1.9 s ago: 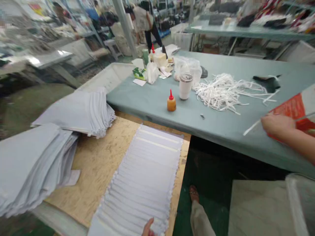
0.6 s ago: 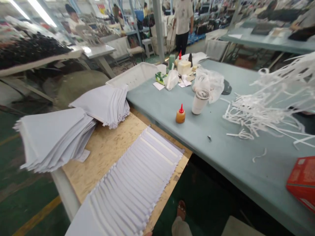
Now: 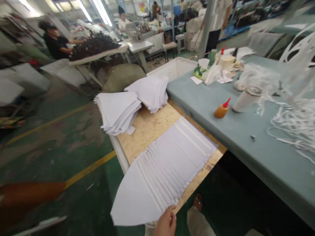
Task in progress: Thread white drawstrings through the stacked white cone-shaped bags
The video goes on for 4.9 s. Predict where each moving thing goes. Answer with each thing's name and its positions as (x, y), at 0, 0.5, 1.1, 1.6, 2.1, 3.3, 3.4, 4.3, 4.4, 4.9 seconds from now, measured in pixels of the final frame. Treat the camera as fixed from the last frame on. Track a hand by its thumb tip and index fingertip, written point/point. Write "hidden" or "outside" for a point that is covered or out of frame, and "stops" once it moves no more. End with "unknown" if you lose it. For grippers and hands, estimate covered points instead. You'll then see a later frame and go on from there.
white drawstring: hidden hidden hidden (136, 136) (105, 152) (134, 185) (136, 184) (142, 181) stops
left hand: (175, 218)/(177, 210) (111, 215)/(117, 209) (107, 180)/(112, 177) (143, 142)/(145, 141) (112, 161)/(112, 162) (133, 167)/(131, 169) (135, 166)/(134, 167) (139, 162)/(138, 162) stops

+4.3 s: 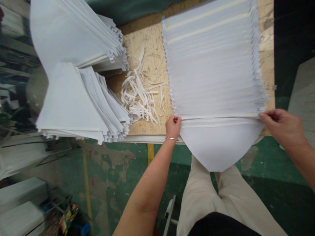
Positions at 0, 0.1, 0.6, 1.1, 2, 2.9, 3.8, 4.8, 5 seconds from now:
white drawstring: hidden hidden hidden hidden (158, 99) (166, 139) (186, 139) (212, 115) (215, 110)
left hand: (180, 118)/(180, 120) (180, 118)/(180, 120) (180, 117)/(179, 119) (181, 118)/(180, 120) (161, 111)/(160, 110) (173, 144)/(171, 145) (192, 144)/(196, 138) (180, 120)/(180, 121) (180, 117)/(180, 118)

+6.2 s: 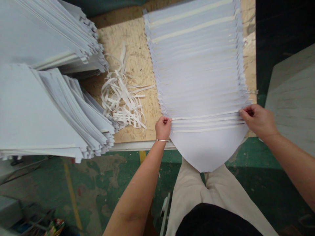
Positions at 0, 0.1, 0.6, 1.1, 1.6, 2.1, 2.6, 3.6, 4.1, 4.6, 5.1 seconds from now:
white drawstring: hidden hidden hidden (138, 109) (140, 118) (169, 147) (203, 129) (208, 111) (205, 111) (208, 113) (206, 111)
left hand: (170, 119)/(170, 122) (171, 119)/(170, 122) (171, 120)/(170, 123) (144, 117)/(144, 118) (144, 128)/(145, 128) (158, 153)/(161, 150) (171, 130)/(171, 133) (171, 116)/(170, 119) (170, 115)/(169, 118) (164, 115)/(164, 117) (143, 91)/(144, 90)

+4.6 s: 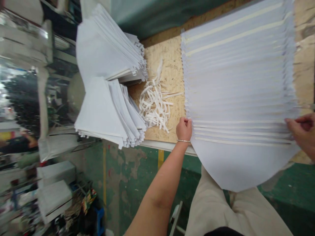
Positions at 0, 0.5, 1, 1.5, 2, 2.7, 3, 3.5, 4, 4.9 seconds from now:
white drawstring: hidden (162, 89) (171, 116) (178, 135) (223, 138) (233, 116) stops
white drawstring: hidden hidden hidden hidden hidden hidden hidden hidden (175, 88) (184, 125)
left hand: (188, 120)/(187, 122) (171, 97)/(172, 96) (179, 130)/(180, 131) (155, 130)/(158, 121) (205, 136)/(206, 140) (194, 117)/(192, 119) (193, 117)/(192, 120) (194, 117)/(192, 120) (177, 103)/(177, 102) (175, 127)/(176, 130)

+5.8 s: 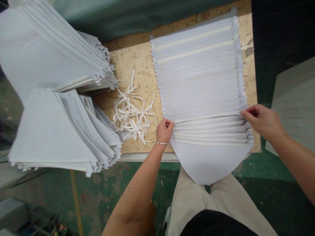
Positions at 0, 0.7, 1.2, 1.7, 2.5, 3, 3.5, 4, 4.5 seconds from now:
white drawstring: hidden hidden hidden (146, 108) (142, 113) (148, 125) (190, 122) (190, 127) (200, 117)
left hand: (172, 122)/(171, 126) (171, 122)/(172, 124) (172, 121)/(171, 124) (159, 112)/(156, 112) (143, 119)/(146, 117) (148, 131)/(150, 130) (165, 129)/(166, 131) (177, 132)/(178, 134) (173, 121)/(171, 124)
right hand: (241, 114)/(245, 114) (241, 111)/(244, 112) (240, 112)/(243, 112) (242, 111)/(249, 110) (151, 117)/(147, 115) (156, 124)/(161, 128) (224, 117)/(223, 118) (205, 128)/(204, 130) (231, 115)/(235, 115)

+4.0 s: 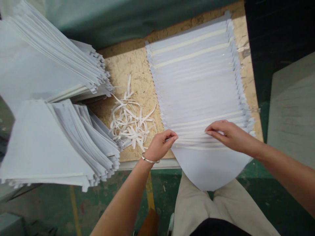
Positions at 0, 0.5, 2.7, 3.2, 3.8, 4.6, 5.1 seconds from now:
white drawstring: (191, 134) (201, 122) (201, 115) stops
white drawstring: hidden hidden (150, 114) (148, 122) (179, 129) (203, 111) (204, 109)
left hand: (178, 138)/(178, 140) (173, 126)/(171, 129) (151, 122)/(150, 118) (151, 128)/(153, 127) (154, 132)/(155, 133) (167, 118)/(166, 121) (166, 117)/(166, 119)
right hand: (207, 133)/(206, 135) (232, 117)/(236, 117) unknown

